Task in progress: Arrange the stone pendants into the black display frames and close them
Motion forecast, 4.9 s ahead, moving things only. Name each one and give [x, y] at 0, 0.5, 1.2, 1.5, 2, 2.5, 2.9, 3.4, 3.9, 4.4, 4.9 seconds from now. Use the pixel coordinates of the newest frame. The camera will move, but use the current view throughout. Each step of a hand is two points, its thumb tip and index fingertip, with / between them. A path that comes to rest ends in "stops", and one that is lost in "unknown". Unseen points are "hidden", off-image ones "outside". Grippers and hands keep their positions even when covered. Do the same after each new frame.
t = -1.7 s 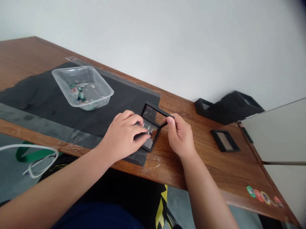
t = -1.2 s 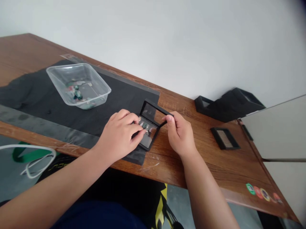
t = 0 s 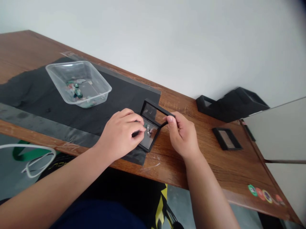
shiny teal stone pendant: hidden hidden hidden [138, 127] [138, 125] [141, 126] [142, 128] stops
left hand: [142, 127]/[143, 132] [142, 126]/[144, 130] [145, 125]/[148, 122] [146, 126]/[148, 125] [134, 122]/[136, 121] [138, 127]/[138, 124] [142, 130]/[141, 125] [139, 126]/[141, 126] [140, 128]/[147, 125] [141, 129]/[143, 127] [135, 126]/[140, 128]

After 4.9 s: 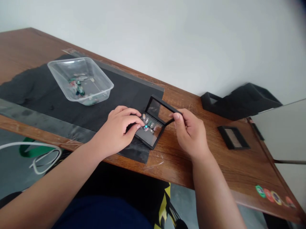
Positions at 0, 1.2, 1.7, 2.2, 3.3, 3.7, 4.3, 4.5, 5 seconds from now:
left hand: [138, 124]/[143, 126] [143, 129]/[150, 126] [147, 131]/[150, 129] [149, 131]/[152, 130] [147, 128]/[153, 121] [147, 128]/[150, 119] [148, 131]/[158, 126] [147, 130]/[158, 128] [149, 132]/[156, 127]

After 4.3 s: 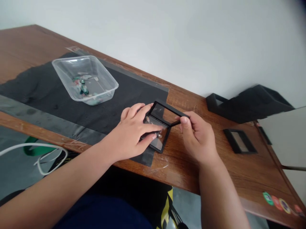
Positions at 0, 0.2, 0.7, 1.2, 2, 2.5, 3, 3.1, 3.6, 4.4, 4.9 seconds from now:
left hand: [152, 132]/[162, 128] [151, 131]/[162, 130] [154, 133]/[160, 128] [157, 136]/[160, 123] [155, 135]/[159, 125] [153, 132]/[154, 129] [151, 128]/[154, 126] [152, 130]/[155, 126] [155, 134]/[159, 129] [154, 136]/[155, 121] [153, 136]/[156, 122]
right hand: [179, 118]/[175, 120] [180, 118]/[176, 121] [179, 118]/[175, 121] [179, 118]/[175, 121] [180, 118]/[175, 121] [179, 118]/[175, 121] [181, 118]/[176, 119] [181, 118]/[179, 115] [166, 142]/[167, 147] [160, 134]/[159, 131] [161, 132]/[158, 133]

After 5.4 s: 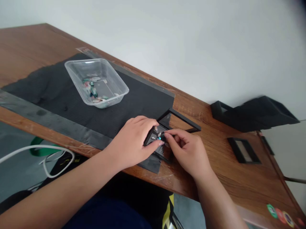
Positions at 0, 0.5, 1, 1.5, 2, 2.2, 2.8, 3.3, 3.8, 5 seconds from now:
left hand: [159, 140]/[159, 127] [158, 139]/[160, 128] [157, 139]/[160, 130] [157, 140]/[162, 130] [158, 138]/[160, 128] [158, 137]/[159, 129] [156, 137]/[159, 128] [156, 136]/[159, 130] [156, 138]/[155, 131] [151, 138]/[153, 132]
right hand: [166, 135]/[163, 135] [166, 136]/[161, 131] [166, 138]/[161, 136] [165, 139]/[161, 138] [163, 138]/[159, 130] [162, 137]/[157, 131] [167, 133]/[161, 134] [164, 135]/[163, 142] [163, 138]/[164, 141] [159, 138]/[155, 134]

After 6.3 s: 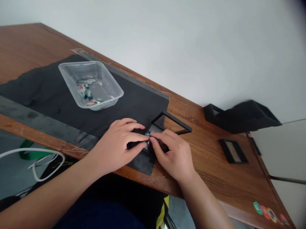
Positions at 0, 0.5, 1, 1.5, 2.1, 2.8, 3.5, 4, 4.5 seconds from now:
shiny teal stone pendant: [148, 134] [153, 136] [158, 138] stops
left hand: [144, 141]/[150, 140] [144, 144]/[149, 144] [143, 143]/[148, 139] [144, 143]/[149, 138] [146, 145]/[152, 137] [145, 143]/[150, 131] [141, 141]/[143, 137] [147, 149]/[152, 144] [147, 151]/[153, 151]
right hand: [154, 139]/[149, 136] [151, 138]/[145, 135] [164, 135]/[160, 136] [161, 141]/[160, 144] [171, 142]/[169, 145] [165, 137]/[167, 144] [169, 143]/[165, 143] [163, 146]/[160, 144] [164, 149]/[161, 147]

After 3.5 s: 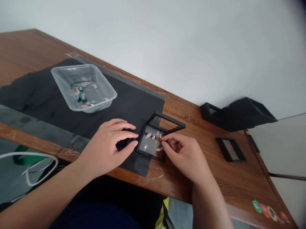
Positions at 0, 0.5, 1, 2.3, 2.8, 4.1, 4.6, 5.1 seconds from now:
pink and green stone pendant: [159, 149] [156, 148] [156, 147] [155, 144] [155, 144] [155, 144] [155, 143] hidden
left hand: [135, 141]/[138, 138] [142, 149]/[147, 145] [141, 151]/[148, 151] [141, 153]/[146, 147] [140, 151]/[147, 145] [142, 169]/[155, 144] [144, 172]/[154, 142] [144, 168]/[152, 135]
right hand: [164, 143]/[160, 143] [158, 146]/[156, 144] [160, 149]/[156, 148] [167, 138]/[161, 136] [166, 140]/[159, 139] [161, 139]/[158, 134] [161, 140]/[156, 134] [155, 147]/[153, 144]

